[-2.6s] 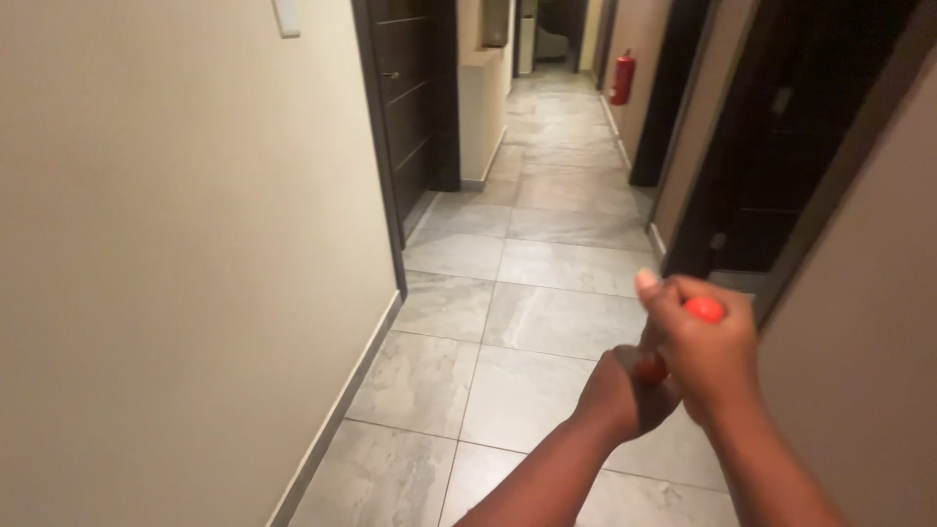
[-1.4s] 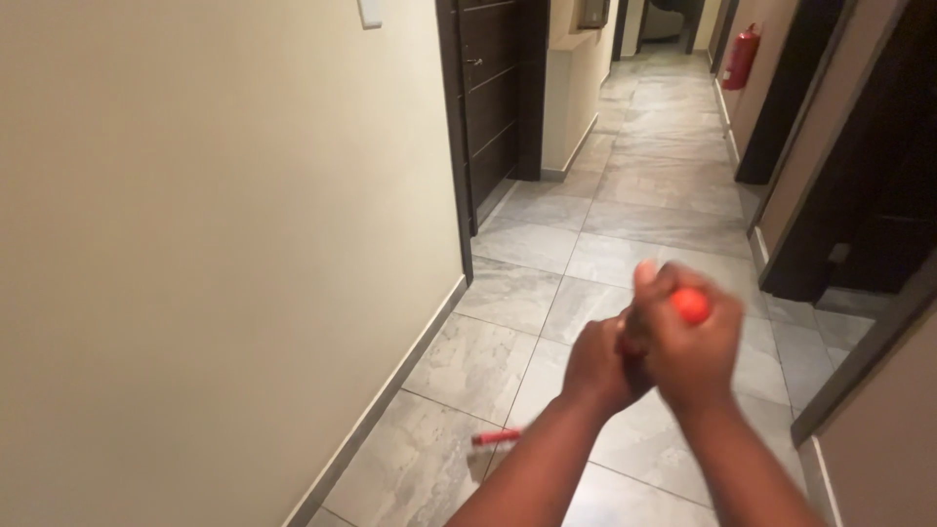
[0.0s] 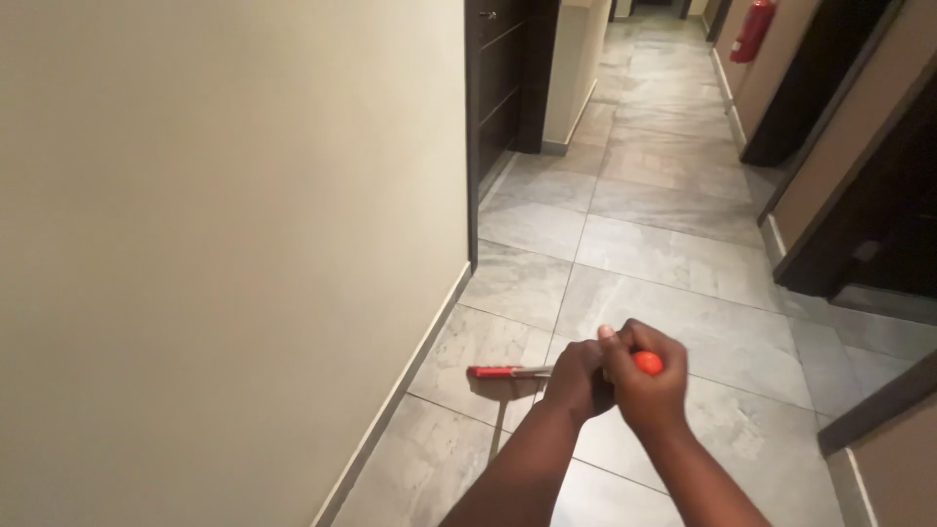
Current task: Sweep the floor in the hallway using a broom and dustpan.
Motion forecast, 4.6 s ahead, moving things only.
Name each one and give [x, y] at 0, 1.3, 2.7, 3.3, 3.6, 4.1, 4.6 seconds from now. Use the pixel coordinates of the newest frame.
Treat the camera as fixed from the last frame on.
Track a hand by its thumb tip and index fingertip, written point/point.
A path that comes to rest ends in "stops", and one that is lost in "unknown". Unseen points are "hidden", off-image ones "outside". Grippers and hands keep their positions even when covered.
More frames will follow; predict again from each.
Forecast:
red broom with metal handle: [564, 372] [775, 302] [731, 227] [787, 211] [873, 178] [777, 232] [829, 154]
left hand: [614, 359]/[617, 361] [801, 305]/[788, 297] [775, 248]/[781, 250] [810, 227]/[813, 226] [894, 205]/[889, 215] [824, 243]/[827, 235] [847, 184]/[850, 184]
right hand: [602, 330]/[620, 366] [793, 224]/[808, 252] [793, 133]/[786, 169] [805, 142]/[813, 164] [910, 88]/[905, 117] [815, 194]/[823, 214] [863, 76]/[859, 106]

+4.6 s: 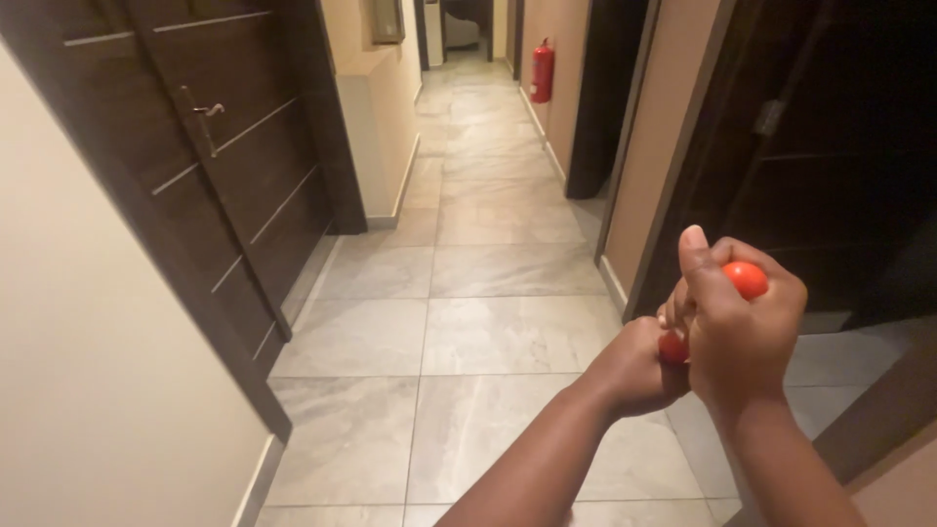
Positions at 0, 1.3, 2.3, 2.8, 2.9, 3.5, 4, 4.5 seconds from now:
red broom with metal handle: [671, 348] [505, 277] [523, 256] [539, 180] [530, 167] [461, 214] [510, 139] [518, 173]
left hand: [706, 372]/[709, 365] [551, 282]/[554, 272] [561, 256]/[560, 251] [563, 196]/[565, 194] [554, 184]/[559, 181] [501, 212]/[502, 209] [530, 155]/[532, 156] [546, 168]/[544, 166]
right hand: [691, 233]/[701, 297] [528, 236]/[536, 256] [547, 205]/[551, 224] [522, 119]/[534, 141] [515, 102]/[522, 121] [473, 179]/[484, 196] [500, 79]/[508, 99] [521, 136]/[534, 149]

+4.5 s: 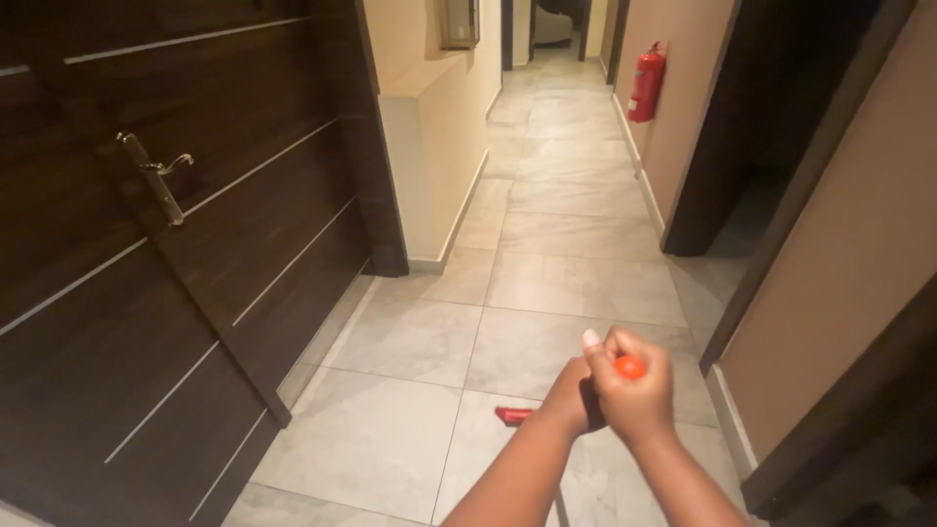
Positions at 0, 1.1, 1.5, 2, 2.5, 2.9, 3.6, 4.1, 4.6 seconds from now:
red broom with metal handle: [575, 398] [499, 303] [544, 222] [535, 244] [612, 178] [577, 183] [533, 148] [523, 170] [561, 142]
left hand: [637, 381]/[631, 365] [556, 293]/[556, 291] [573, 241]/[580, 240] [581, 238]/[581, 240] [636, 194]/[632, 193] [612, 181]/[609, 181] [554, 169]/[553, 173] [558, 173]/[557, 176] [588, 141]/[586, 144]
right hand: [589, 336]/[615, 373] [524, 248]/[537, 275] [531, 142]/[542, 175] [558, 207]/[567, 227] [595, 126]/[613, 145] [595, 117]/[599, 136] [519, 101]/[525, 117] [532, 117]/[537, 134] [557, 95]/[567, 108]

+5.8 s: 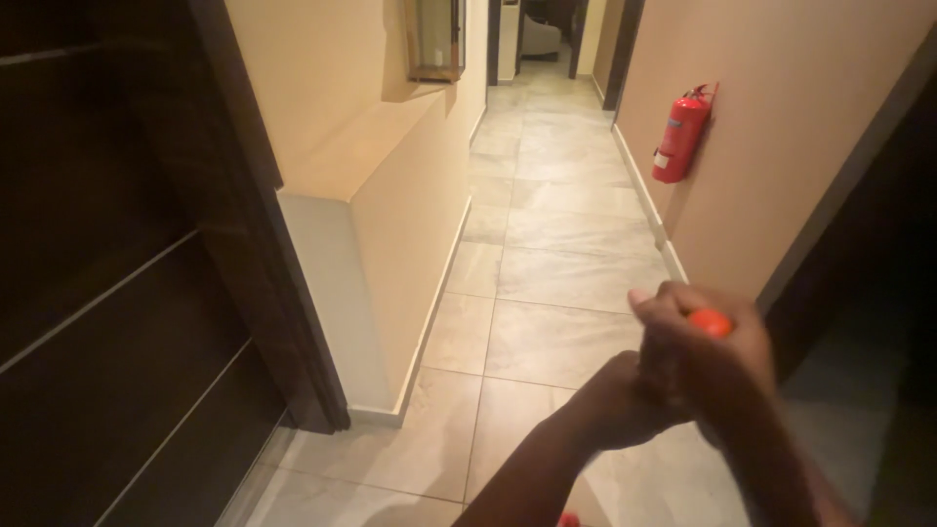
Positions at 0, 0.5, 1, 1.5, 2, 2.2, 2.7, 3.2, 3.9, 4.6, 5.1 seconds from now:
red broom with metal handle: [641, 403] [593, 361] [636, 334] [662, 290] [643, 300] [661, 264] [485, 277] [524, 251] [524, 259] [650, 163] [573, 227]
left hand: [703, 404]/[690, 395] [653, 358]/[642, 353] [681, 332]/[671, 327] [690, 288]/[687, 284] [675, 295]/[671, 278] [697, 268]/[694, 248] [534, 261]/[530, 258] [569, 257]/[566, 232] [567, 253]/[565, 255] [668, 184]/[663, 190] [606, 231]/[603, 235]
right hand: [637, 301]/[665, 341] [637, 289]/[643, 324] [638, 245]/[660, 277] [698, 209]/[701, 239] [658, 231]/[673, 257] [657, 189]/[675, 213] [501, 228]/[515, 249] [511, 176]/[527, 197] [550, 218]/[556, 236] [653, 92]/[654, 113] [595, 178]/[601, 196]

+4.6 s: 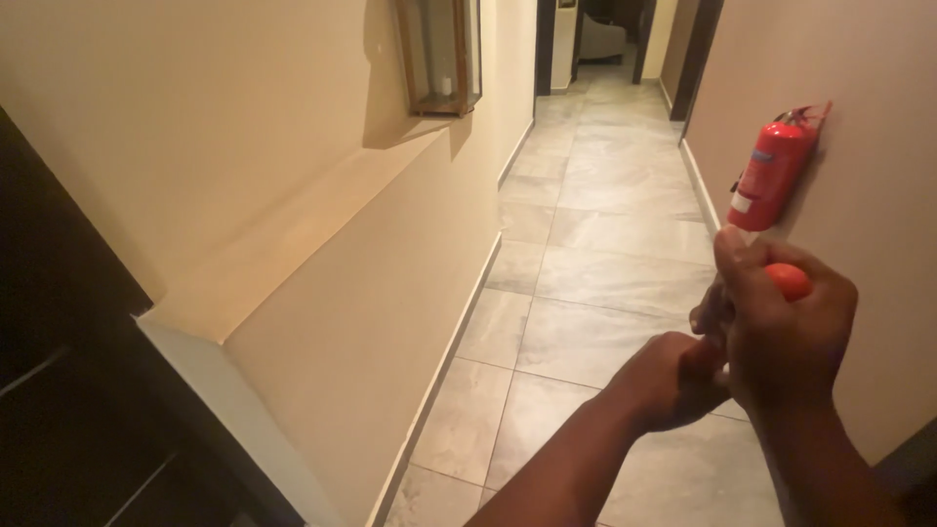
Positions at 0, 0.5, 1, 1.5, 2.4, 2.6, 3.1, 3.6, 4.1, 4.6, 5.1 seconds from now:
red broom with metal handle: [706, 354] [571, 394] [612, 358] [560, 353] [697, 320] [667, 334] [738, 302] [644, 240] [623, 215] [665, 181] [671, 157]
left hand: [741, 378]/[729, 375] [628, 391]/[624, 391] [648, 402]/[656, 405] [612, 376]/[611, 369] [742, 328]/[728, 327] [714, 334]/[712, 327] [792, 304]/[775, 316] [685, 233]/[682, 238] [659, 211]/[664, 208] [695, 177]/[692, 171] [695, 151]/[690, 152]
right hand: [716, 238]/[718, 285] [604, 333]/[614, 369] [610, 251]/[614, 297] [587, 308]/[593, 340] [743, 240]/[747, 272] [705, 279]/[719, 306] [748, 181]/[758, 208] [663, 153]/[667, 178] [647, 147]/[646, 167] [683, 111]/[686, 132] [689, 88]/[693, 108]

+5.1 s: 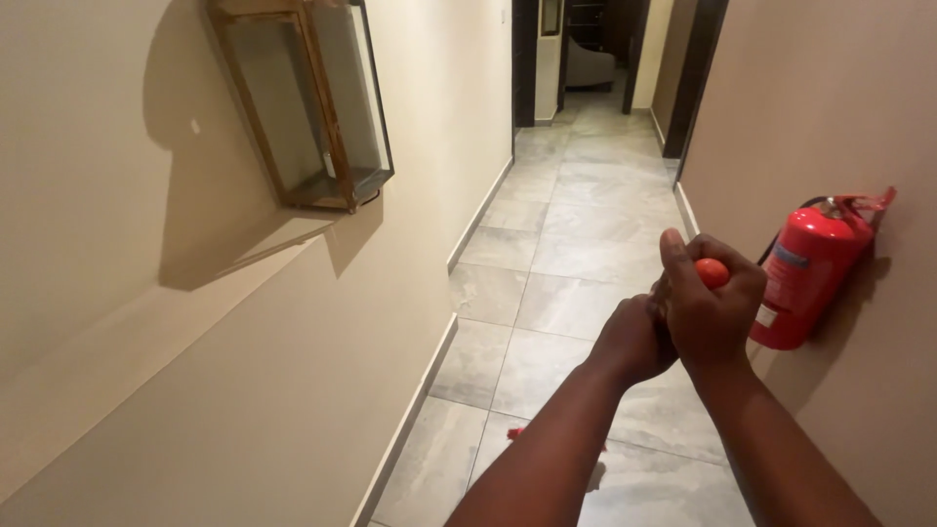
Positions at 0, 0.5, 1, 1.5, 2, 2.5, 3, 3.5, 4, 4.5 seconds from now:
red broom with metal handle: [637, 348] [581, 252] [575, 201] [595, 174] [608, 151] [593, 141] [581, 136] [596, 126] [608, 125] [614, 128]
left hand: [686, 324]/[678, 317] [622, 239]/[620, 241] [612, 192]/[613, 196] [622, 167]/[620, 173] [631, 146]/[629, 146] [617, 137]/[615, 141] [604, 133]/[606, 133] [616, 124]/[617, 126] [627, 125]/[624, 129] [628, 127]/[627, 130]
right hand: [667, 235]/[675, 279] [595, 159]/[598, 191] [586, 120]/[586, 147] [605, 100]/[608, 123] [617, 82]/[620, 104] [602, 77]/[605, 97] [586, 81]/[589, 100] [602, 71]/[604, 88] [615, 74]/[618, 90] [619, 79]/[622, 94]

